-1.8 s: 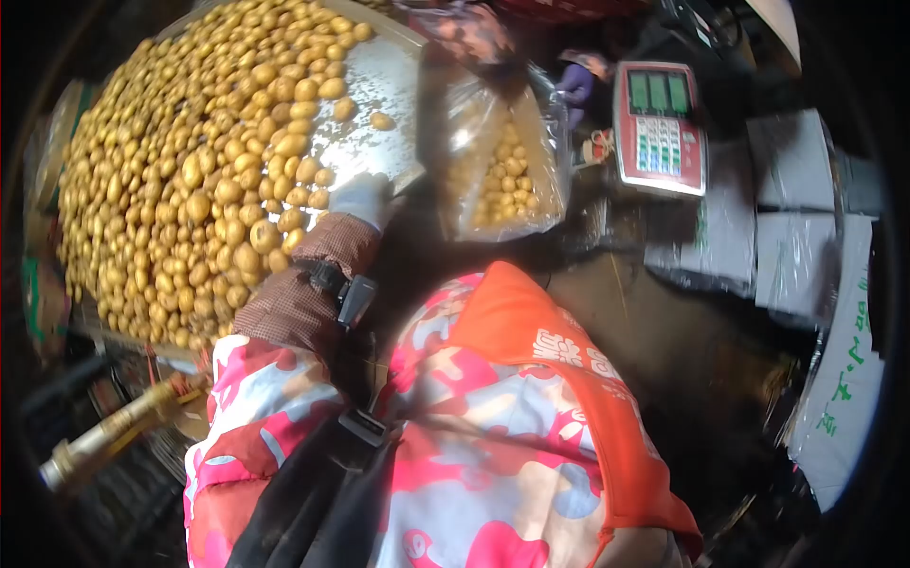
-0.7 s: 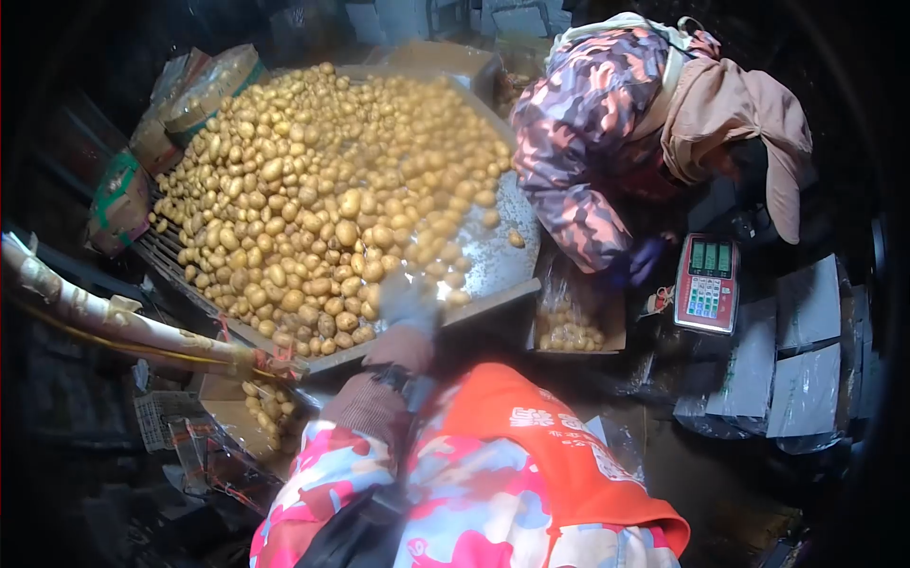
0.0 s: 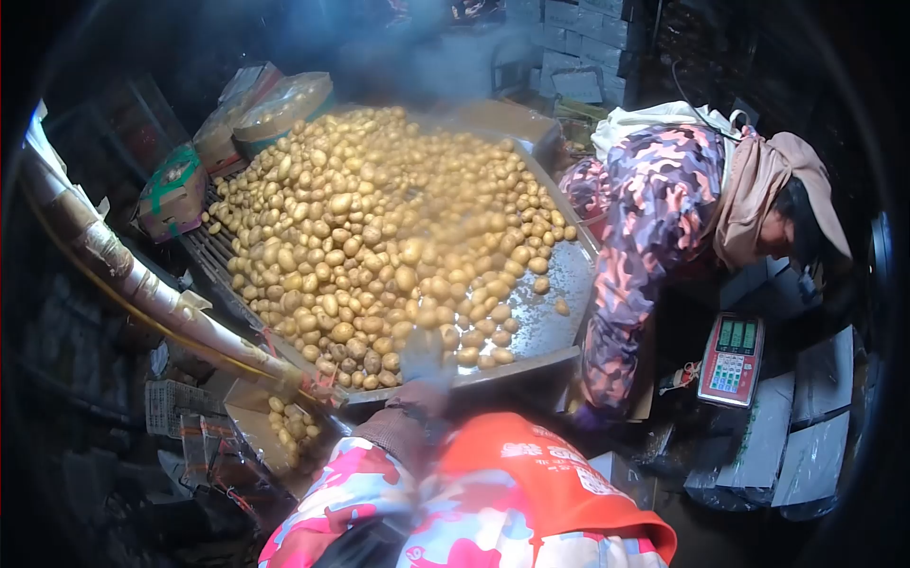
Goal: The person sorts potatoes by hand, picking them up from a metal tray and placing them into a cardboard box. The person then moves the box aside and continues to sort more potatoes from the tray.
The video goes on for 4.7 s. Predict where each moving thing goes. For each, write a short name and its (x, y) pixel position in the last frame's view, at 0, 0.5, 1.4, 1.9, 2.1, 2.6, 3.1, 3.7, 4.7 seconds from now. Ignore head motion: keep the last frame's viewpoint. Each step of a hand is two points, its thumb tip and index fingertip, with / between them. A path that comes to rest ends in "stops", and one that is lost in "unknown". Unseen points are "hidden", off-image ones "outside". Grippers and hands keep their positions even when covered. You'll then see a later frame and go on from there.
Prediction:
white cardboard box with plastic liner: (623, 480) (623, 480) (584, 384) (600, 331) (598, 329) (599, 317) (596, 292) stops
left hand: (453, 358)/(437, 330) (445, 354)/(437, 334) (448, 355)/(435, 328) (450, 356)/(441, 325) (451, 355)/(441, 325) (452, 353)/(445, 322) (447, 348)/(439, 320) (468, 328)/(468, 322) (467, 326)/(469, 320)
right hand: (605, 454)/(620, 441) (586, 460)/(602, 446) (583, 448)/(596, 444) (547, 381)/(557, 381) (572, 374)/(584, 360) (615, 343)/(617, 329) (522, 323)/(514, 315) (524, 308)/(524, 296) (495, 308)/(486, 303)

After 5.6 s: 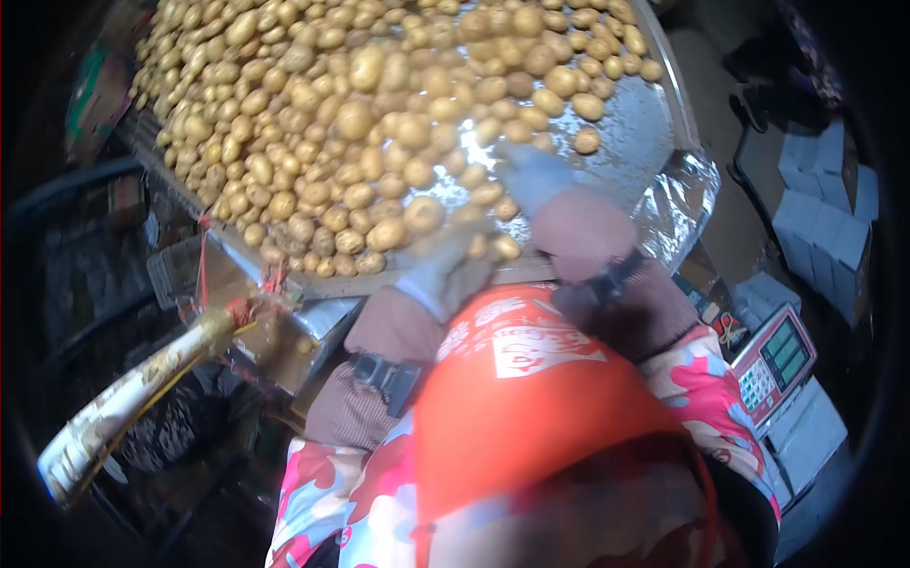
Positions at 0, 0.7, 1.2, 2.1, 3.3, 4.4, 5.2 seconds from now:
handful of small potatoes: hidden (448, 268) (423, 284) (425, 274) (397, 309) (395, 304) (350, 412)
left hand: (477, 234)/(495, 217) (474, 268)/(471, 238) (444, 279)/(449, 251) (406, 241)/(442, 233) (373, 282)/(394, 271) (375, 272)/(405, 254) (328, 406)/(329, 396)
right hand: (503, 175)/(503, 152) (487, 128)/(459, 106) (517, 149)/(476, 124) (476, 137)/(480, 115) (479, 158)/(480, 137) (445, 209)/(446, 193) (424, 270)/(398, 256)

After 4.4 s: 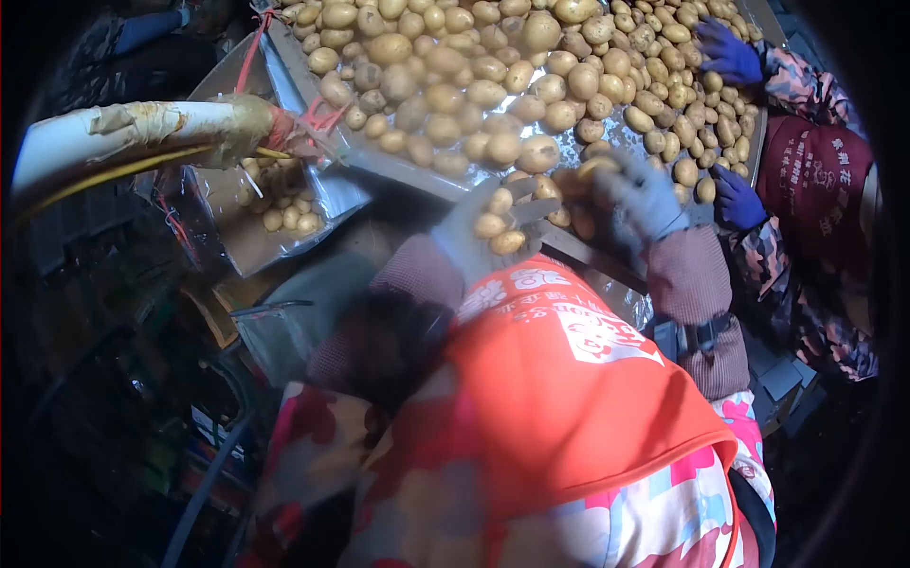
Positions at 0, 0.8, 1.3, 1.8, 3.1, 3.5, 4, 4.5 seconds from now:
handful of small potatoes: (499, 222) (325, 323) hidden hidden hidden hidden hidden hidden
large round potato: hidden hidden hidden (594, 189) (534, 203) (509, 217) (306, 279) (276, 278)
large oblong potato: hidden hidden hidden hidden (645, 170) (541, 170) (291, 221) (252, 234)
left hand: (507, 178)/(539, 180) (296, 306)/(307, 294) (300, 291)/(314, 278) (516, 233)/(526, 251) (559, 174)/(573, 153) (528, 157)/(557, 159) (312, 216)/(346, 184) (262, 236)/(244, 215)
right hand: (600, 168)/(595, 155) (522, 205)/(503, 176) (524, 225)/(508, 188) (605, 215)/(607, 183) (635, 179)/(652, 150) (601, 175)/(607, 147) (563, 202)/(557, 177) (551, 206)/(546, 180)

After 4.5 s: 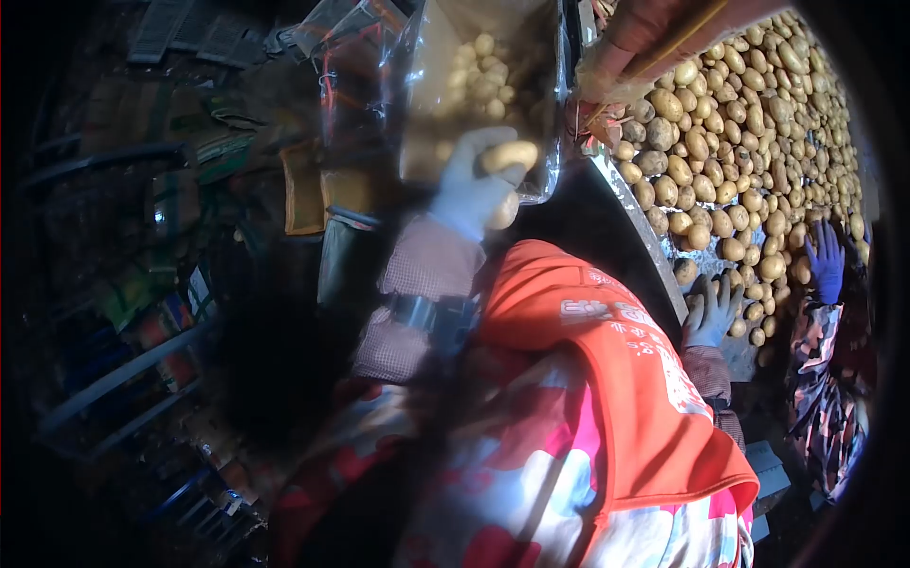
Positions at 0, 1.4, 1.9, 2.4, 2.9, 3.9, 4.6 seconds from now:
white cardboard box with plastic liner: (722, 402) (722, 402) (722, 402) (703, 402) (700, 393) hidden hidden
large round potato: (502, 210) (366, 195) hidden hidden hidden hidden hidden
pair of yellow potatoes: hidden hidden hidden hidden hidden (730, 285) (670, 271)
left hand: (528, 167)/(506, 134) (346, 188)/(368, 175) (434, 135)/(448, 141) (706, 280)/(690, 294) (705, 265)/(690, 279) (735, 309)/(742, 295) (690, 268)/(691, 261)
right hand: (702, 296)/(708, 277) (700, 297)/(706, 278) (697, 304)/(709, 284) (701, 411)/(702, 410) (693, 407)/(703, 408) (798, 240)/(807, 228) (756, 281)/(763, 268)

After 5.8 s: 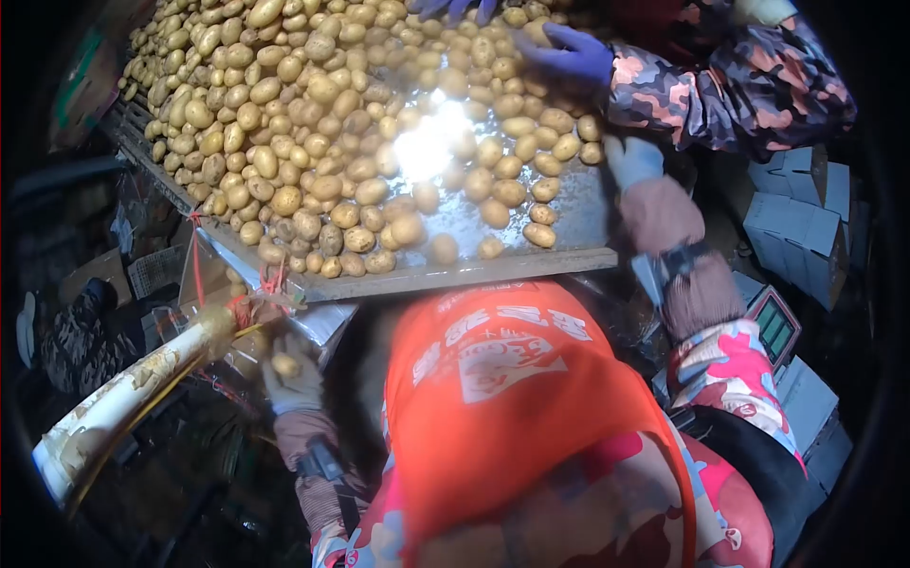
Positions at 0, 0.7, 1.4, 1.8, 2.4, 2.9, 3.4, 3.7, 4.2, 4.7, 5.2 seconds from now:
handful of small potatoes: hidden hidden hidden hidden hidden hidden hidden hidden (404, 291) (387, 285) (392, 280)
left hand: (260, 361)/(268, 343) (402, 236)/(431, 239) (420, 232)/(432, 236) (414, 241)/(427, 242) (416, 225)/(429, 217) (369, 280)/(380, 280) (352, 261)/(378, 262) (349, 258)/(368, 248) (414, 256)/(421, 231) (370, 264)/(403, 243) (380, 249)/(403, 237)
right hand: (621, 143)/(622, 133) (614, 216)/(623, 189) (507, 132)/(502, 119) (488, 104)/(475, 94) (438, 159)/(431, 140) (456, 203)/(438, 182) (453, 139)/(434, 123) (455, 168)/(437, 165) (417, 208)/(413, 196) (430, 172)/(429, 157) (472, 183)/(464, 172)

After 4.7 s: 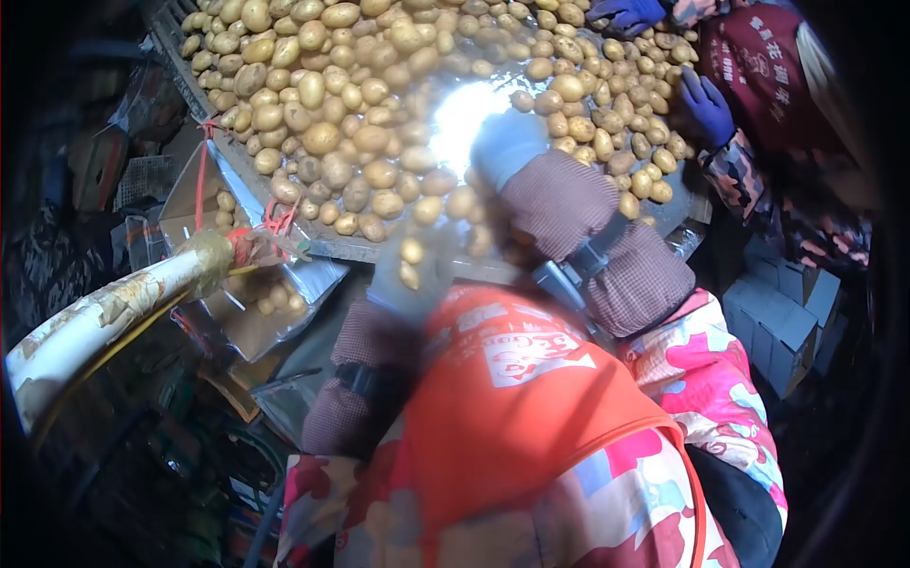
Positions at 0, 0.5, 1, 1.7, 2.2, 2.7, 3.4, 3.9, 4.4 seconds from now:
handful of small potatoes: (411, 263) (424, 260) (423, 282) (399, 273) (438, 255) (428, 277) (430, 291) (295, 450) hidden
few yellow potatoes: hidden hidden hidden hidden hidden hidden (522, 157) (289, 445) hidden
left hand: (401, 235)/(439, 224) (422, 225)/(448, 220) (424, 254)/(447, 245) (393, 240)/(417, 226) (433, 214)/(457, 223) (434, 260)/(437, 247) (414, 259)/(440, 255) (276, 453)/(276, 437) (301, 340)/(332, 326)
right hand: (490, 162)/(491, 146) (536, 191)/(530, 176) (486, 123)/(494, 114) (470, 225)/(464, 213) (529, 147)/(532, 131) (537, 109)/(538, 97) (506, 180)/(508, 146) (286, 441)/(293, 441) (458, 284)/(453, 262)

